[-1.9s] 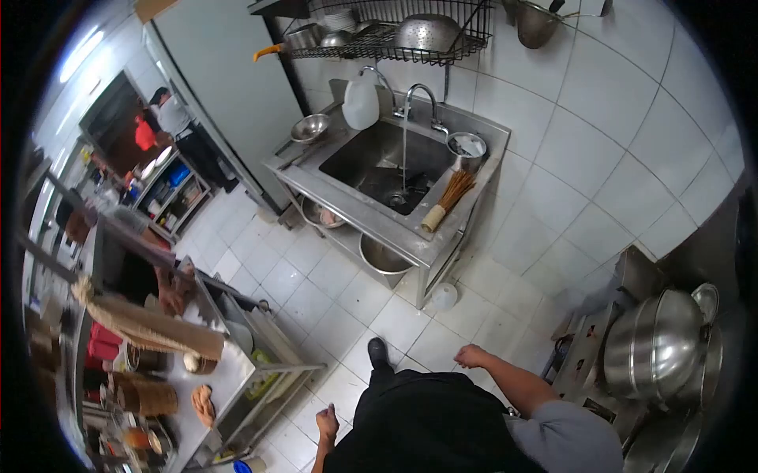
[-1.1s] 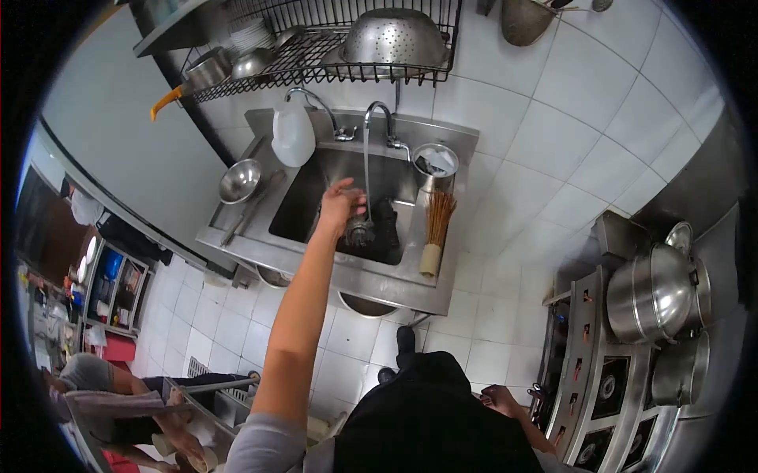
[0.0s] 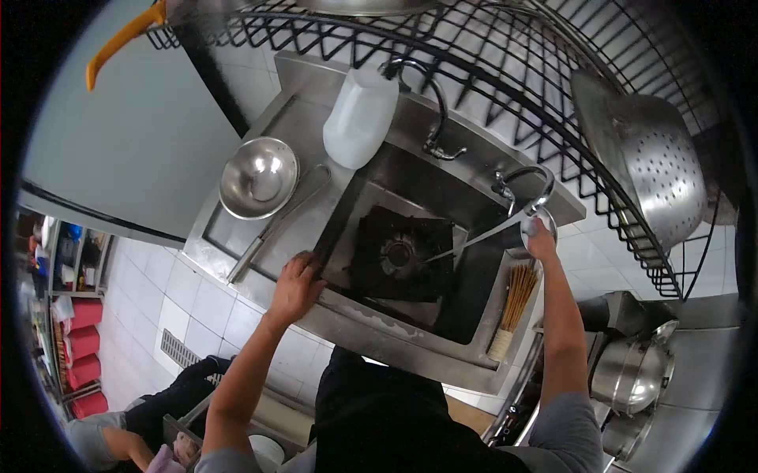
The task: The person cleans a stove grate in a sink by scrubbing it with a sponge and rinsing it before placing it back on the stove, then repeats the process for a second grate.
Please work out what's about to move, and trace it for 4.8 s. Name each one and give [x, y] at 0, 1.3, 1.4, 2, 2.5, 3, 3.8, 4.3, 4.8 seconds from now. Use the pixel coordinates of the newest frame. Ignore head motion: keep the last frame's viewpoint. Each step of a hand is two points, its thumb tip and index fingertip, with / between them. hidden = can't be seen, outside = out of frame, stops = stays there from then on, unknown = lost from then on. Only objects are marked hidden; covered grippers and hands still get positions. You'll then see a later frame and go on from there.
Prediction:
soapy green sponge: [532, 226] [440, 220] [428, 222] [375, 230] [367, 280] [390, 302] [429, 290] [447, 278] [449, 281]
left hand: [322, 283]/[317, 264] [307, 283]/[305, 271] stops
right hand: [526, 235]/[533, 221] [442, 225]/[441, 216] [434, 226]/[433, 217] [391, 245]/[383, 231] [384, 282]/[375, 274] [397, 299]/[393, 297] [434, 295]/[433, 290] [445, 286]/[450, 278] [453, 279]/[452, 274]

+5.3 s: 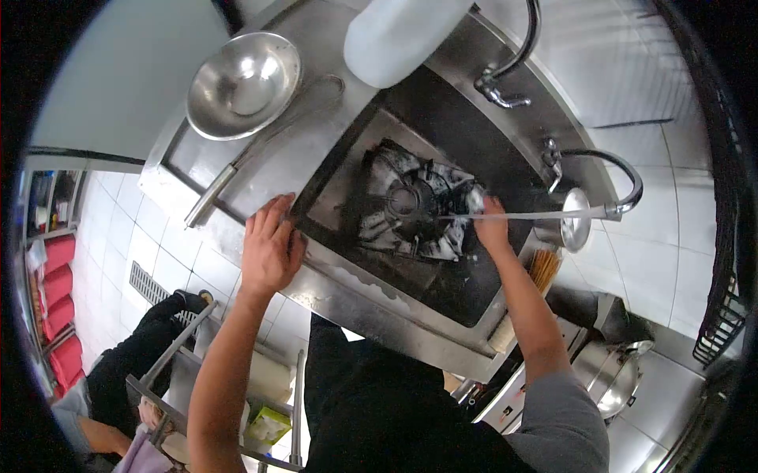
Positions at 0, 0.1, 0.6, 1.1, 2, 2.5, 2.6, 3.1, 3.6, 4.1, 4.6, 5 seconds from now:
soapy green sponge: [476, 201] [467, 198] [462, 208] [523, 217] hidden hidden hidden hidden hidden hidden hidden hidden
black square stove grate: [411, 202] [411, 202] [411, 202] [411, 202] [406, 196] [413, 202] [411, 203] [415, 207] [439, 218] [439, 180] [457, 170] [457, 173]
right hand: [474, 215]/[476, 203] [467, 209]/[468, 196] [466, 212]/[465, 207] [550, 222]/[541, 201] [537, 198]/[515, 191] [542, 208]/[517, 191] [544, 205]/[518, 188] [541, 200]/[517, 182] [569, 227]/[553, 209] [563, 229]/[549, 211] [559, 231]/[540, 221] [577, 178]/[552, 163]

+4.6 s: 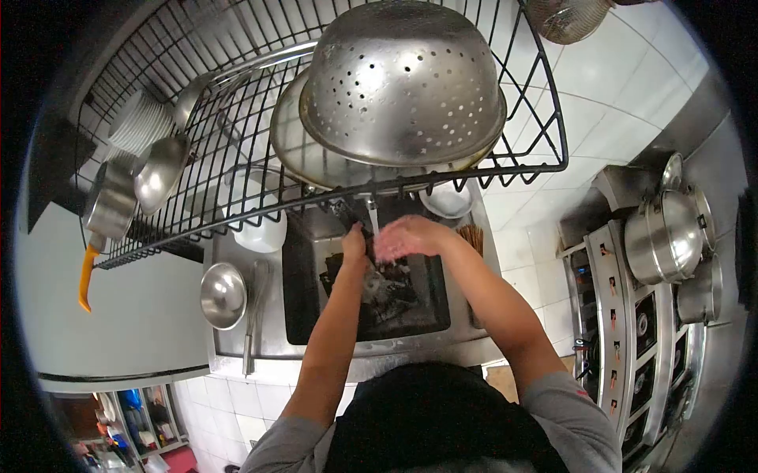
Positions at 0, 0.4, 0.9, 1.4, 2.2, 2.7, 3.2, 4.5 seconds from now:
black square stove grate: [365, 242] [372, 242] [380, 251] [382, 274] [384, 279] [393, 277] [369, 276] [336, 349]
left hand: [358, 223]/[362, 225] [370, 236]/[369, 234] [377, 250]/[380, 249] [368, 250]/[373, 247] [361, 232]/[366, 237] [376, 243]/[377, 229] [343, 233]/[352, 235] [274, 326]/[302, 333]
right hand: [385, 238]/[375, 243] [369, 197]/[357, 205] [380, 199]/[364, 208] [368, 218]/[358, 227] [376, 242]/[370, 248] [379, 237]/[374, 242] [373, 228]/[358, 237] [372, 347]/[369, 315]

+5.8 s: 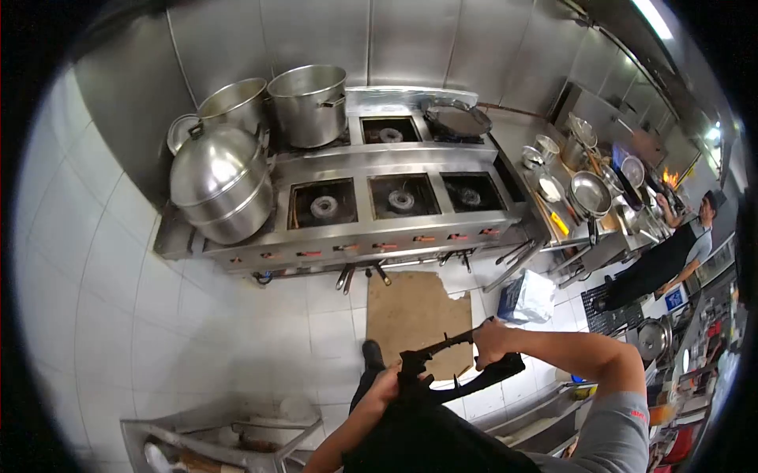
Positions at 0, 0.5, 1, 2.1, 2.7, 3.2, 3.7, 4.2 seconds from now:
black square stove grate: [462, 364] [479, 259] [452, 199] [390, 124] stops
left hand: [408, 361]/[418, 363] [448, 259]/[450, 264] [432, 214]/[429, 207] [380, 133]/[377, 126] [383, 130]/[376, 124] [353, 287]/[347, 293] [347, 292]/[349, 303] [338, 444]/[345, 444]
right hand: [480, 369]/[481, 342] [495, 258]/[504, 244] [465, 193]/[468, 179] [402, 134]/[406, 123] [401, 137]/[403, 125] [399, 159]/[398, 154] [385, 233]/[384, 234] [363, 291]/[359, 292]

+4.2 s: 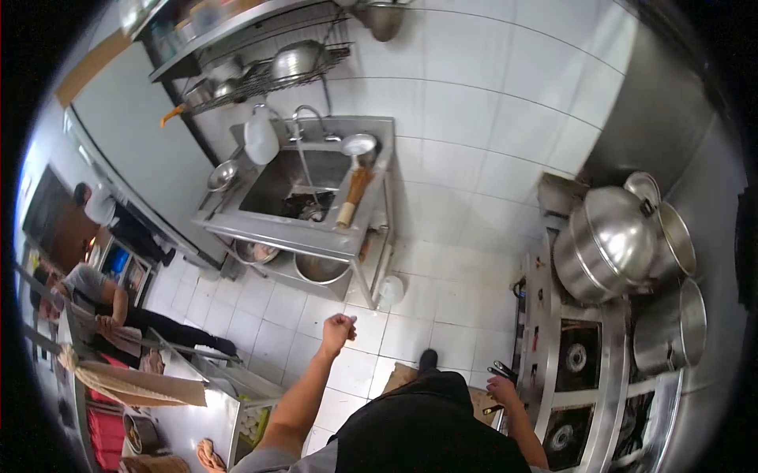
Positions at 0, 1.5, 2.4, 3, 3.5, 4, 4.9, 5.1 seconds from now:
soapy green sponge: hidden [356, 149] [323, 203] [338, 197] [328, 202] [324, 216] [339, 228] [323, 218]
left hand: [354, 317]/[352, 323] [256, 196]/[255, 197] [248, 207]/[244, 205] stops
right hand: [487, 385]/[488, 381] [355, 153]/[358, 144] [328, 202]/[327, 197] [334, 205]/[336, 201] [329, 207]/[327, 204] [326, 223]/[323, 218] [334, 232]/[339, 230] [324, 223]/[324, 218]

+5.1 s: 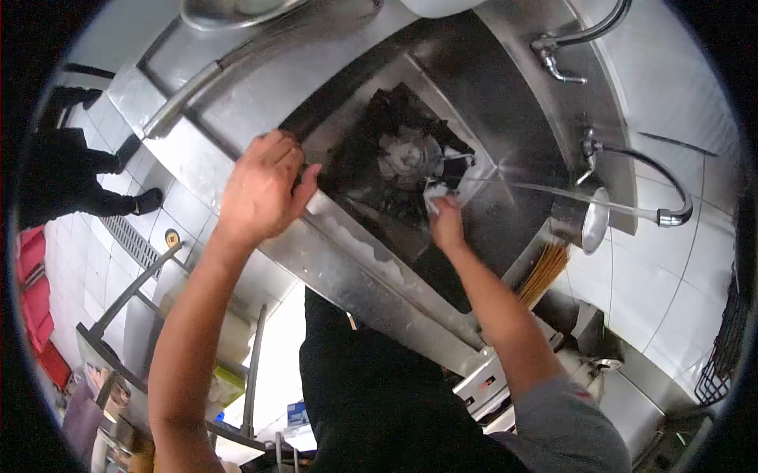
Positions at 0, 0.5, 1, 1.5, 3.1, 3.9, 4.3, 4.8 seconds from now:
soapy green sponge: [436, 197] [408, 208] [438, 242] [407, 216] [355, 186] [376, 137] [353, 152] [378, 105]
black square stove grate: [405, 157] [405, 157] [405, 157] [405, 157] [412, 137] stops
right hand: [434, 212]/[437, 197] [414, 232]/[411, 217] [428, 251]/[429, 248] [416, 204]/[408, 200] [370, 195]/[366, 183] [381, 153]/[376, 139] [375, 146]/[370, 141] [383, 118]/[384, 108]

